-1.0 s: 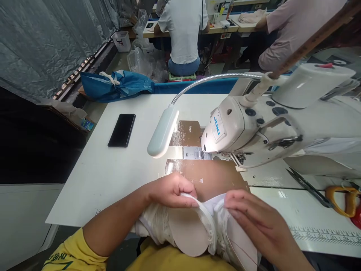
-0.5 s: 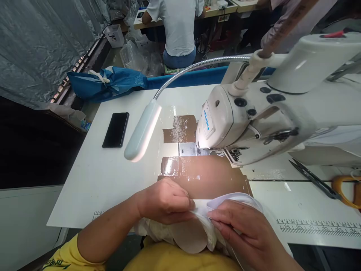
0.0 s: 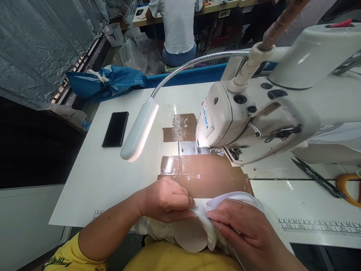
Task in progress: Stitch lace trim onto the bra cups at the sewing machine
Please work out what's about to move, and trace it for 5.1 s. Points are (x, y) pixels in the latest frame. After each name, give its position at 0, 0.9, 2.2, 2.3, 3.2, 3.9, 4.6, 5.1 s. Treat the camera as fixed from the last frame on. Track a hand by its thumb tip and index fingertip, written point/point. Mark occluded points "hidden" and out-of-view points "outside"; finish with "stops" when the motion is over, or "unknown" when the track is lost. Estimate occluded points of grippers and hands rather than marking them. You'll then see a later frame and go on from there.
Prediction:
white lace bra with padded cups: (200, 224) (195, 230) (195, 229) (195, 229) (196, 229) (187, 235) (188, 225) (200, 227)
left hand: (193, 217)/(193, 211) (192, 205)/(202, 209) (195, 203)/(198, 209) (195, 202)/(198, 209) (196, 202)/(197, 209) (196, 199)/(197, 204) (191, 188)/(200, 190) (190, 186)/(198, 188)
right hand: (216, 221)/(204, 220) (205, 208)/(203, 215) (203, 207)/(204, 215) (203, 207)/(204, 215) (203, 206)/(205, 215) (202, 207)/(197, 204) (202, 262)/(190, 270) outside

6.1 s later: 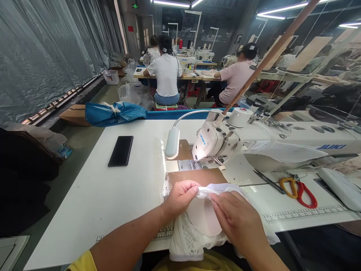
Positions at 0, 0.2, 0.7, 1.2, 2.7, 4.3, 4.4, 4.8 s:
white lace bra with padded cups: (205, 220) (205, 220) (205, 219) (205, 220) (224, 233) (227, 226) stops
left hand: (200, 187)/(203, 192) (199, 187)/(203, 192) (199, 188)/(203, 193) (199, 188)/(204, 193) (207, 225)/(216, 223) (211, 230)/(218, 222) (211, 230)/(218, 222) (213, 233)/(220, 223)
right hand: (215, 201)/(209, 196) (215, 200)/(210, 195) (215, 199)/(210, 197) (214, 201)/(209, 198) (219, 236)/(213, 244) (223, 235)/(216, 242) (222, 234)/(218, 244) (222, 230)/(220, 240)

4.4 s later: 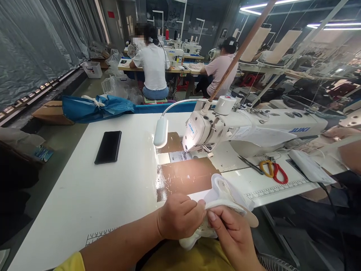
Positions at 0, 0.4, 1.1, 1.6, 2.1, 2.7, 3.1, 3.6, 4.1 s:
white lace bra with padded cups: (215, 206) (217, 207) (212, 201) stops
right hand: (211, 213)/(208, 223) (212, 211)/(210, 219) (208, 206)/(208, 214) (212, 216)/(208, 219) (212, 214)/(209, 217) (211, 208)/(208, 213) (211, 208)/(207, 210) (212, 213)/(207, 214) (213, 212)/(206, 212)

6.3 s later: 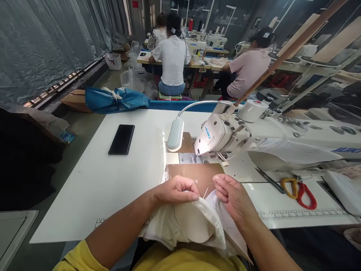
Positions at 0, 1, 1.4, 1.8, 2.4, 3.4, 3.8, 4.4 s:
white lace bra with padded cups: (199, 224) (200, 218) (202, 217) (201, 216) (202, 216) (193, 202) stops
hand sewing needle with white thread: (213, 181) (224, 171) (236, 171) (238, 172) (236, 182) hidden hidden hidden
left hand: (201, 198)/(198, 200) (196, 188)/(194, 190) (195, 186)/(193, 189) (195, 185)/(194, 189) (195, 186)/(193, 189) (191, 178)/(187, 178) (189, 180)/(185, 179) (193, 177)/(190, 177)
right hand: (215, 178)/(216, 185) (228, 172)/(228, 176) (239, 169)/(239, 172) (243, 168)/(244, 171) (242, 174)/(244, 177) (195, 175)/(198, 183) stops

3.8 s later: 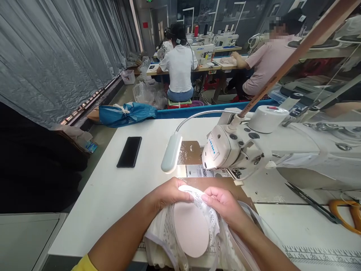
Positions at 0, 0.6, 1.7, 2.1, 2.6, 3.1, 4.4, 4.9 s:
white lace bra with padded cups: (200, 230) (200, 228) (199, 229) (200, 228) (199, 231) (199, 231) (201, 238) (217, 245)
left hand: (195, 200)/(191, 197) (199, 197)/(196, 196) (196, 200)/(192, 198) (195, 199)/(192, 195) (194, 200)/(189, 197) (194, 202)/(190, 197) (198, 204)/(197, 203) (202, 223)/(193, 225)
right hand: (201, 194)/(206, 203) (202, 195)/(207, 204) (201, 195)/(207, 204) (202, 195)/(208, 205) (201, 194)/(207, 204) (201, 195)/(208, 205) (210, 205)/(208, 207) (297, 219)/(289, 214)

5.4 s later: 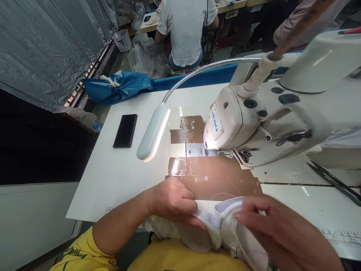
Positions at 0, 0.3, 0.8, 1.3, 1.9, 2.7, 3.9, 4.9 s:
hand sewing needle with white thread: (244, 213) (215, 221) hidden hidden hidden hidden hidden hidden
left hand: (200, 226)/(181, 214) (206, 233)/(185, 211) (207, 228)/(187, 209) (206, 226)/(186, 209) (203, 215)/(206, 207) (200, 205)/(206, 207) stops

